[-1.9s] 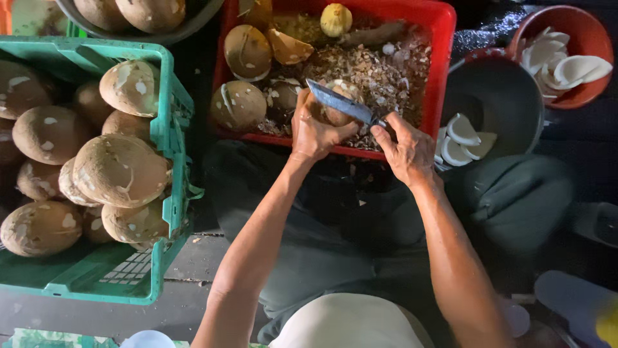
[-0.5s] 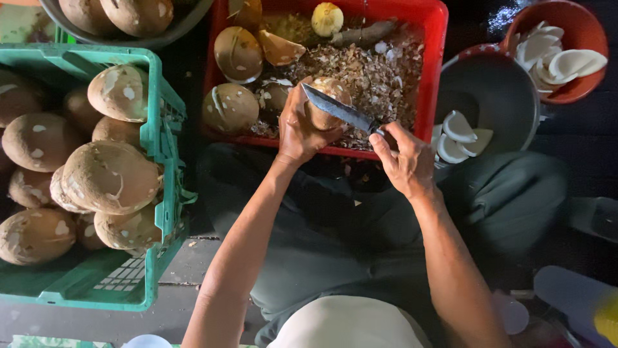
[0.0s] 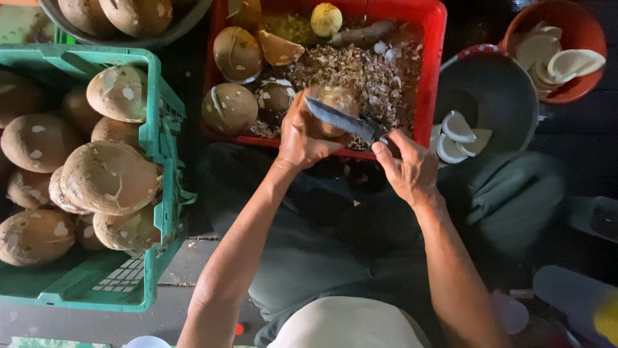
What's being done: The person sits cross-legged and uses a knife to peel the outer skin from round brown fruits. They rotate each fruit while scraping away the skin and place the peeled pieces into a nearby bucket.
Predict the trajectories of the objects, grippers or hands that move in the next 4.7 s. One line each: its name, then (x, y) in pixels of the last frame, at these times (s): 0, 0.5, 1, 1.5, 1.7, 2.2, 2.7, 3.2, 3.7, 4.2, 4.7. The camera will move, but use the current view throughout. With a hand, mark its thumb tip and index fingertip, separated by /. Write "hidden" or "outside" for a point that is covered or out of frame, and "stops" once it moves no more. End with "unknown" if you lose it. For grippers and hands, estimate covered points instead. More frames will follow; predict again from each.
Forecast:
large broad-bladed knife: (351, 123) (369, 107) (369, 98) (364, 86) (336, 97) (379, 81) (433, 78) (364, 103) (334, 112) (366, 96) (361, 95)
left hand: (351, 139)/(324, 92) (344, 140)/(325, 97) (346, 139)/(321, 90) (342, 127)/(330, 88) (349, 133)/(328, 89) (348, 129)/(316, 83) (346, 130)/(320, 71) (345, 139)/(312, 70) (348, 136)/(318, 79) (346, 130)/(314, 77) (344, 140)/(318, 83)
right hand: (375, 143)/(384, 145) (386, 121)/(396, 121) (386, 113)/(397, 114) (383, 114)/(386, 113) (362, 121)/(377, 114) (392, 101)/(395, 103) (432, 95)/(420, 104) (388, 130)/(396, 134) (360, 133)/(376, 137) (380, 113)/(389, 117) (377, 109)/(386, 114)

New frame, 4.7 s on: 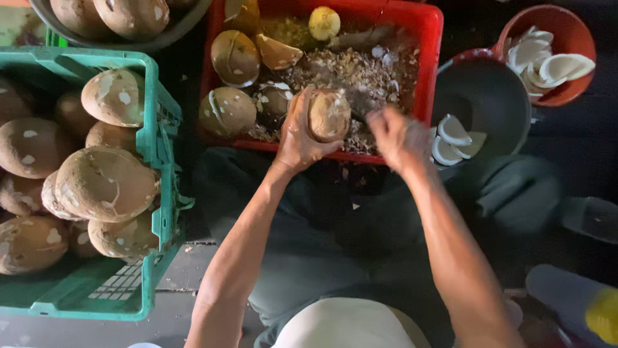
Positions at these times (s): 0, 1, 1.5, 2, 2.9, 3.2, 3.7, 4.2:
large broad-bladed knife: (357, 99) (391, 84) (362, 107) (342, 117) (334, 118) (338, 118) (379, 91) (338, 114)
left hand: (341, 143)/(315, 87) (324, 133)/(308, 84) (343, 139)/(315, 71) (348, 139)/(318, 88) (344, 137)/(309, 85) stops
right hand: (373, 113)/(382, 118) (384, 111)/(398, 109) (381, 129)/(385, 138) (364, 138)/(376, 138) (352, 138)/(368, 143) (359, 130)/(377, 134) (384, 111)/(397, 120) (361, 134)/(370, 133)

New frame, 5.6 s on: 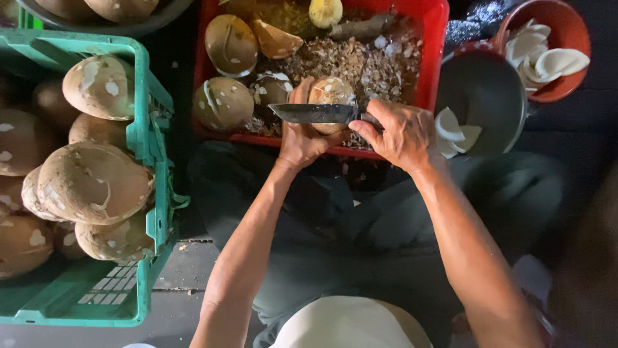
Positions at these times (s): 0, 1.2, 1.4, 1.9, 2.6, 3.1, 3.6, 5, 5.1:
round brown coconut: (330, 104) (325, 110) (324, 111) (313, 103) (315, 107) (325, 114) stops
large broad-bladed knife: (326, 113) (416, 72) (384, 69) (361, 68) (341, 86) (328, 99) (381, 61) (393, 75) (393, 75)
small black-handled peeler: hidden (370, 118) (370, 118) (370, 118) (370, 118) (370, 118) (370, 118) (366, 90) (368, 79)
left hand: (346, 137)/(312, 79) (342, 139)/(309, 81) (341, 142)/(303, 74) (303, 107)/(291, 78) (337, 136)/(289, 78) (340, 140)/(299, 90) (338, 143)/(300, 82) (328, 152)/(318, 68) (335, 151)/(323, 73)
right hand: (349, 124)/(374, 119) (410, 85)/(424, 94) (404, 93)/(406, 111) (382, 94)/(385, 101) (365, 103)/(369, 105) (356, 116)/(369, 117) (393, 82)/(402, 86) (376, 109)/(376, 97) (376, 104)/(375, 89)

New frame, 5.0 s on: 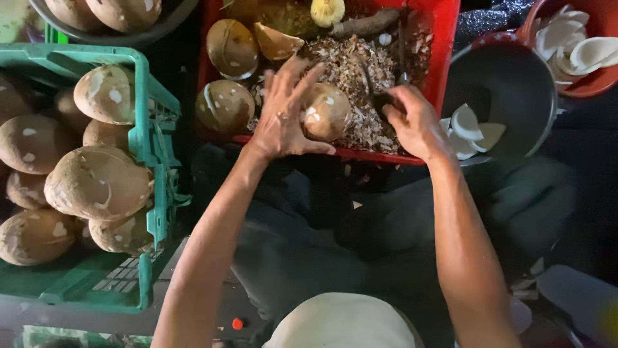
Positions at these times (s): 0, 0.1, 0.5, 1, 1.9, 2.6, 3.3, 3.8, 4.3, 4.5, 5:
round brown coconut: (324, 112) (328, 114) (329, 112) (321, 103) (326, 118) (313, 105) (318, 109) (314, 103) (316, 102) stops
small black-handled peeler: (371, 89) (371, 77) (356, 80) (312, 107) (353, 86) (346, 89) (351, 88) (315, 77) (308, 80) (312, 80) (356, 76)
left hand: (332, 153)/(319, 68) (340, 152)/(326, 72) (345, 141)/(324, 80) (341, 122)/(324, 76) (348, 138)/(309, 90) (344, 132)/(286, 87) (338, 140)/(306, 69) (340, 125)/(301, 79) (338, 114)/(304, 78) (341, 115)/(305, 79) (342, 133)/(291, 66)
right hand: (386, 108)/(385, 95) (384, 103)/(384, 87) (358, 90)/(349, 86) (325, 107)/(331, 113) (361, 98)/(357, 98) (354, 107)/(350, 95) (360, 100)/(356, 97) (317, 82)/(318, 80) (314, 90)/(315, 88) (320, 87)/(324, 89) (359, 80)/(362, 91)

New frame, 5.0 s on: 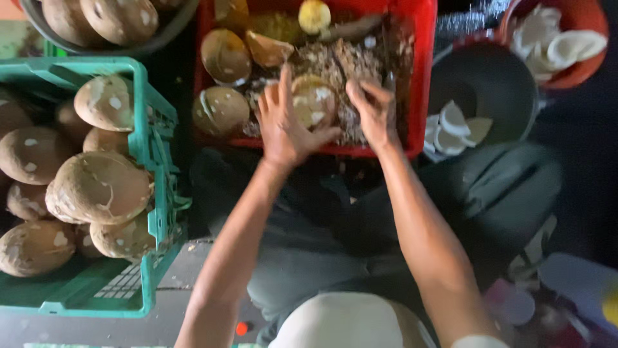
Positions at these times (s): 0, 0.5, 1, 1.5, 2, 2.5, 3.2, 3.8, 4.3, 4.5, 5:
small black-handled peeler: (344, 73) (290, 108) (301, 90) (319, 84) (312, 68) (292, 94) (336, 62) (351, 71) (296, 76) (294, 88) (306, 79)
left hand: (334, 131)/(282, 67) (330, 109)/(303, 77) (338, 109)/(297, 73) (337, 105)/(305, 78) (340, 111)/(306, 78) (328, 106)/(302, 76) (340, 113)/(302, 74) (334, 122)/(306, 68) (339, 107)/(313, 81) (343, 109)/(309, 73) (338, 109)/(304, 70)
right hand: (348, 79)/(352, 90) (302, 108)/(301, 96) (317, 95)/(322, 93) (325, 97)/(323, 93) (318, 84)/(316, 87) (304, 101)/(311, 105) (335, 74)/(331, 68) (351, 75)/(346, 73) (310, 83)/(319, 85) (308, 82)/(313, 79) (324, 79)/(320, 72)

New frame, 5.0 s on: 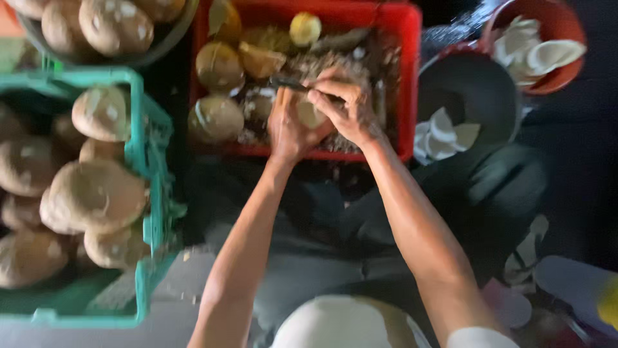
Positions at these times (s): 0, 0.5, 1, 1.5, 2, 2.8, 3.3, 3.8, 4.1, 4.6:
small black-handled peeler: (297, 86) (289, 111) (292, 113) (309, 87) (343, 77) (321, 72) (331, 72) (315, 90) (297, 95) (306, 90)
left hand: (330, 115)/(295, 78) (324, 109)/(298, 78) (301, 98)/(305, 82) (333, 115)/(302, 89) (328, 125)/(305, 79) (306, 97)/(304, 79) (329, 117)/(305, 86) (327, 120)/(300, 73) (334, 120)/(309, 84) (324, 111)/(304, 89)
right hand: (314, 86)/(311, 80) (299, 111)/(295, 100) (304, 108)/(305, 101) (324, 97)/(325, 89) (348, 80)/(343, 75) (323, 88)/(319, 85) (330, 84)/(325, 77) (324, 94)/(324, 98) (315, 96)/(316, 94) (317, 97)/(317, 90)

